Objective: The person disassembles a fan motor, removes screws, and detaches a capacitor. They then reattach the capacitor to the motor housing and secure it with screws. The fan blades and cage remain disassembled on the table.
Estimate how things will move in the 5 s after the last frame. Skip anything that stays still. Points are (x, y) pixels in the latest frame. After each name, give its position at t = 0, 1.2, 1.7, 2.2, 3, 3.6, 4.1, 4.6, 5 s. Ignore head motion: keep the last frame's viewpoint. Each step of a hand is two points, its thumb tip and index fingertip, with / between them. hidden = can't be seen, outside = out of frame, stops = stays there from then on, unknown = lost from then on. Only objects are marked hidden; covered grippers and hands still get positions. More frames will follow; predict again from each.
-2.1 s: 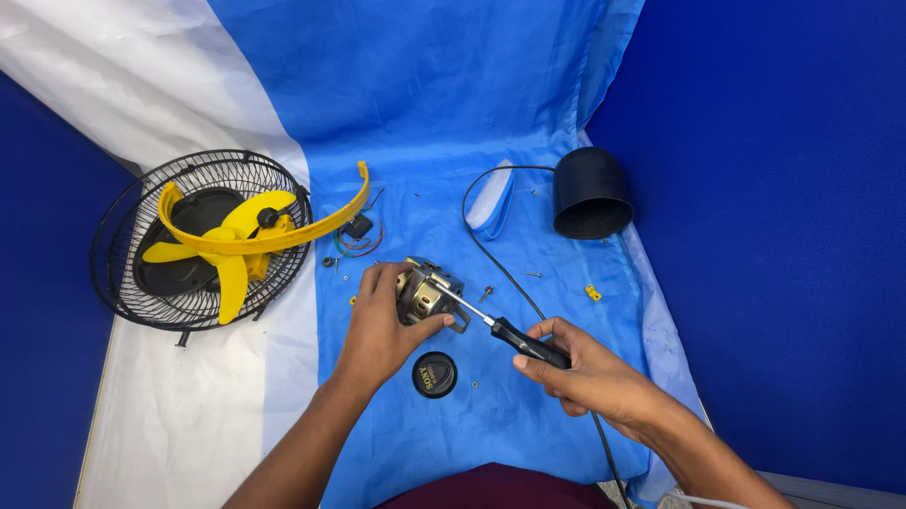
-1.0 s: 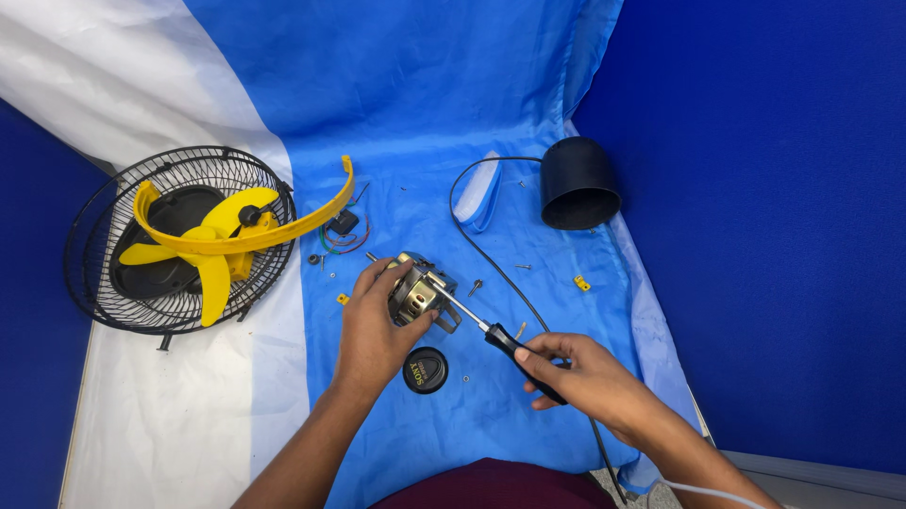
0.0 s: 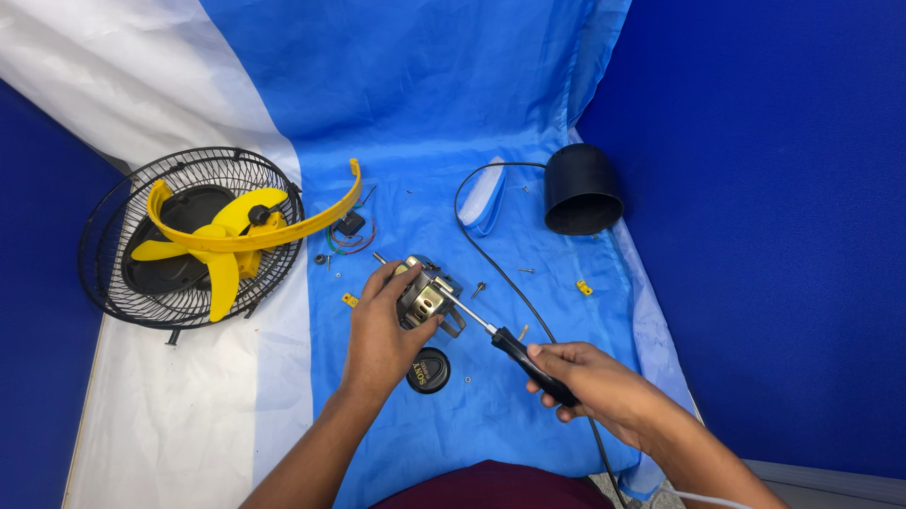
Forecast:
right hand: (528, 342)/(528, 378) (516, 358)/(526, 374) (519, 354)/(527, 374) (516, 354)/(525, 373) (515, 360)/(520, 380) (523, 342)/(517, 363) (519, 342)/(521, 371) (520, 345)/(520, 360) (512, 351)/(515, 359)

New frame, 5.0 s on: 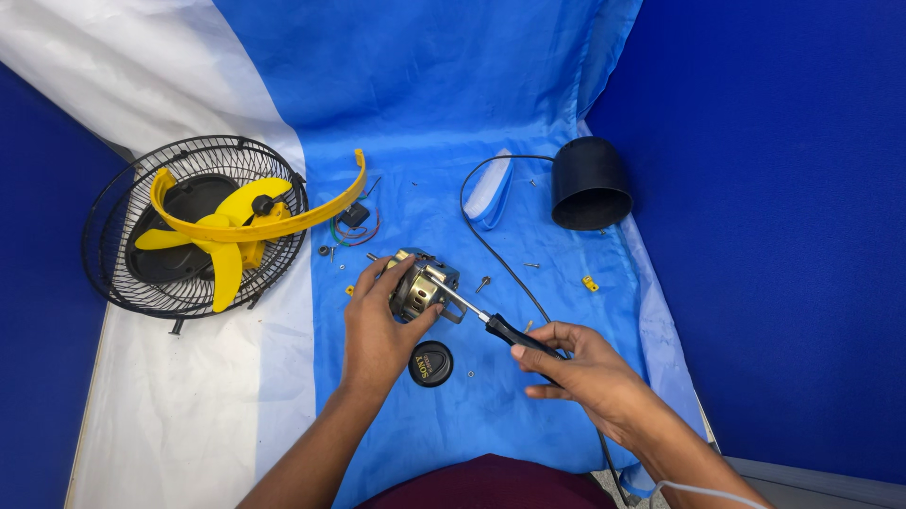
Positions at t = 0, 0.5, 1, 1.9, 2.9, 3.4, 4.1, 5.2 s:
left hand: (438, 310)/(410, 256) (439, 312)/(413, 259) (438, 313)/(414, 260) (433, 307)/(393, 267) (439, 317)/(401, 259) (406, 278)/(406, 274) (402, 285)/(400, 277) (441, 325)/(403, 267)
right hand: (516, 344)/(519, 353) (513, 348)/(520, 360) (515, 343)/(521, 356) (503, 337)/(512, 318) (514, 352)/(514, 334) (517, 352)/(518, 325) (516, 357)/(524, 351) (515, 340)/(514, 324)

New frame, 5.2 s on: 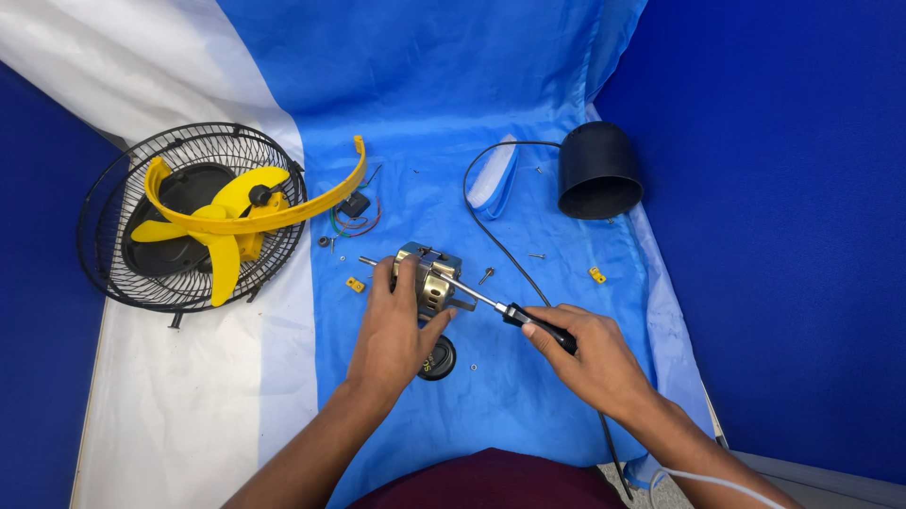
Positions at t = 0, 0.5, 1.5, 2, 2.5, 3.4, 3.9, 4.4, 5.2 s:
black-handled screwdriver: (511, 312) (506, 311) (504, 317) (503, 308) (496, 293) (498, 300) (497, 295) (498, 302) (550, 293)
left hand: (451, 315)/(413, 254) (442, 313)/(407, 260) (442, 317)/(407, 263) (438, 316)/(404, 261) (437, 310)/(398, 260) (438, 314)/(401, 260) (435, 314)/(396, 259) (435, 317)/(396, 261) (455, 302)/(391, 232)
right hand: (526, 332)/(526, 314) (520, 342)/(525, 327) (521, 329)/(515, 328) (522, 308)/(516, 318) (515, 314)/(507, 284) (514, 311)/(499, 290) (513, 317)/(501, 287) (512, 311)/(499, 301) (558, 304)/(547, 295)

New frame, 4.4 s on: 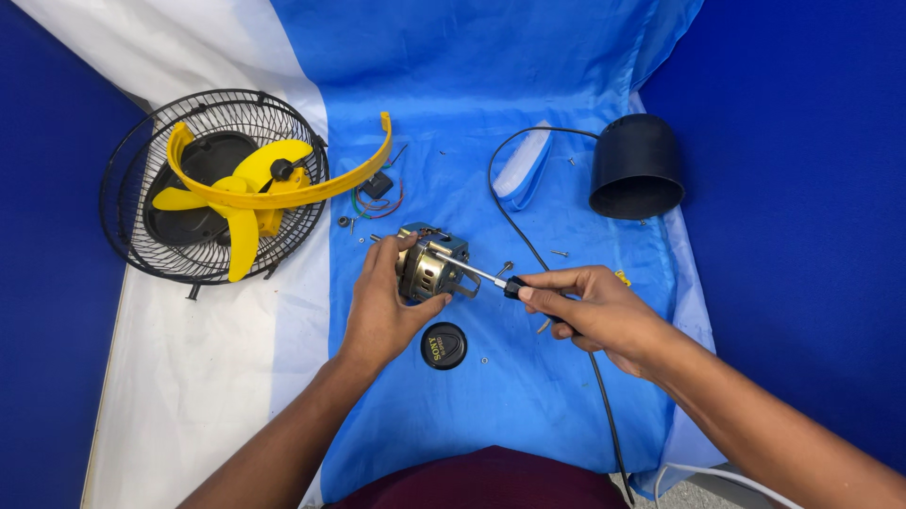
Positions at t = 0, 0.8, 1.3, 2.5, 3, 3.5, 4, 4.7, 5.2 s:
metal fan motor: (432, 264) (440, 256) (432, 230) (370, 250) (375, 267) (376, 254) (394, 267) stops
black-handled screwdriver: (514, 288) (569, 282) (586, 245) (574, 239) stops
black capacitor with leads: (377, 185) (377, 185) (377, 185) (377, 185) (377, 185) (387, 185) (494, 187) (505, 260) (548, 296)
green and red wire: (368, 216) (368, 216) (368, 216) (368, 216) (368, 216) (365, 193) (470, 158) (469, 246) (450, 226)
left hand: (448, 299)/(413, 240) (470, 285)/(409, 210) (404, 217)/(417, 211) (368, 256)/(359, 227) (400, 276)/(343, 250) (398, 260)/(347, 246) (458, 187)/(431, 171) (485, 254)/(482, 232) (437, 219)/(452, 219)
right hand: (528, 298)/(515, 287) (576, 294)/(565, 284) (594, 289)/(603, 241) (494, 297)/(482, 277) (436, 240)/(415, 220) (419, 218)/(414, 207) (519, 191)/(515, 177) (512, 249)/(501, 242) (555, 282)/(538, 284)

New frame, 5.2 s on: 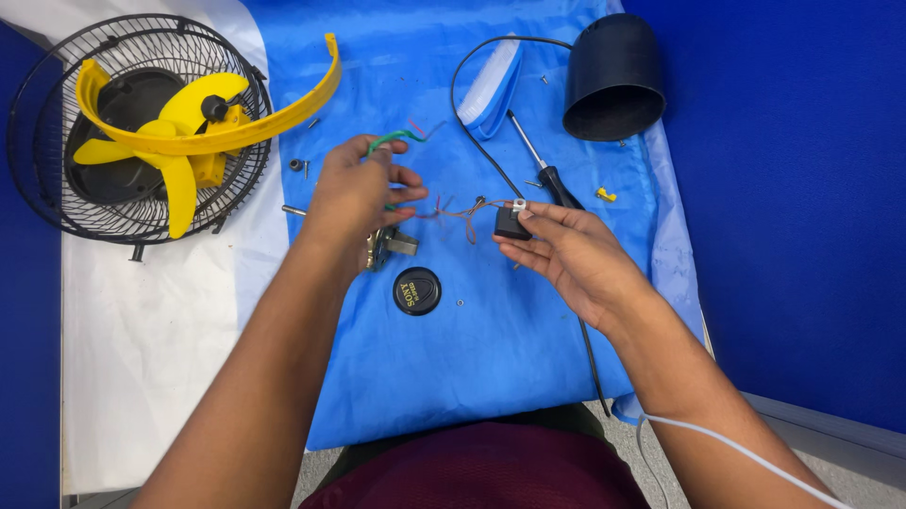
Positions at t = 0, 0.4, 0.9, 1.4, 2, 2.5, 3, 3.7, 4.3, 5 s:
black capacitor with leads: (512, 222) (530, 225) (543, 174) (486, 153) (448, 129) (450, 135) (452, 29) outside (336, 70) (371, 163)
green and red wire: (389, 139) (456, 248) (469, 277) (386, 42) stops
silver screw: hidden (621, 138) (621, 138) hidden hidden (612, 150) (597, 59) outside (517, 247) hidden
left hand: (388, 147)/(406, 148) (455, 200)/(429, 164) (490, 227)/(486, 267) (473, 141)/(455, 111) (449, 147)/(457, 148) (451, 150)/(460, 154) (430, 55)/(437, 43) outside (316, 102)/(339, 87) (356, 179)/(379, 178)
right hand: (522, 212)/(505, 215) (543, 216)/(523, 221) (561, 175)/(544, 171) (506, 169)/(499, 163) (584, 129)/(587, 126) (614, 153)/(622, 150) (613, 70)/(597, 64) outside (519, 243)/(519, 240) (469, 284)/(464, 276)

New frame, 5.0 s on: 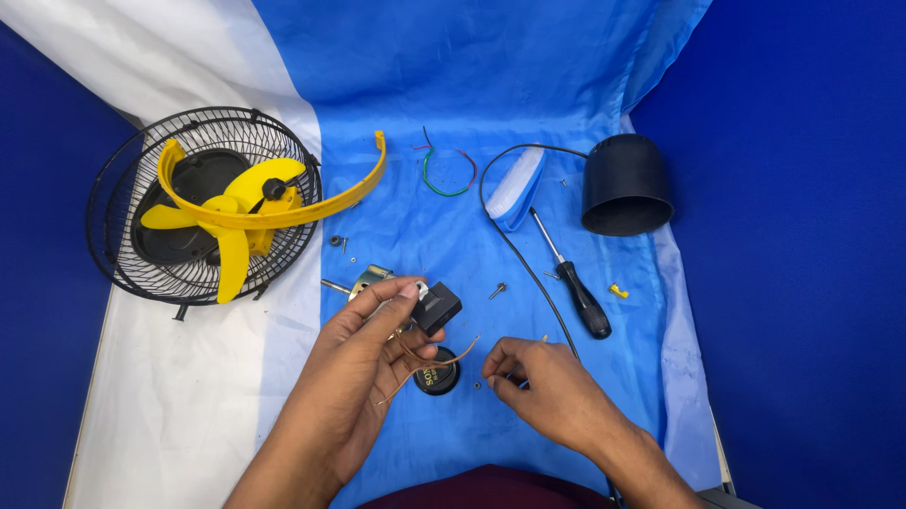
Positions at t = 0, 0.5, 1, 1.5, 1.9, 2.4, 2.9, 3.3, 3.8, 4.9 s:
black capacitor with leads: (436, 308) (455, 338) (465, 344) (478, 252) (517, 180) (507, 167) (475, 220) (460, 262) (459, 283) (449, 313)
silver screw: hidden hidden hidden hidden (591, 220) (599, 162) (536, 225) (506, 262) (493, 272) (483, 304)
left hand: (407, 294)/(424, 290) (435, 314)/(446, 318) (446, 324)/(460, 322) (453, 254)/(459, 230) (492, 180)/(493, 149) (512, 206)/(480, 140) (473, 236)/(471, 220) (468, 276)/(458, 250) (473, 291)/(455, 272) (467, 319)/(445, 293)
right hand: (493, 383)/(488, 374) (495, 405)/(490, 395) (498, 409)/(489, 395) (514, 337)/(511, 334) (608, 235)/(597, 229) (622, 181)/(602, 166) (557, 231)/(538, 227) (520, 265)/(505, 261) (505, 273)/(490, 277) (487, 309)/(485, 313)

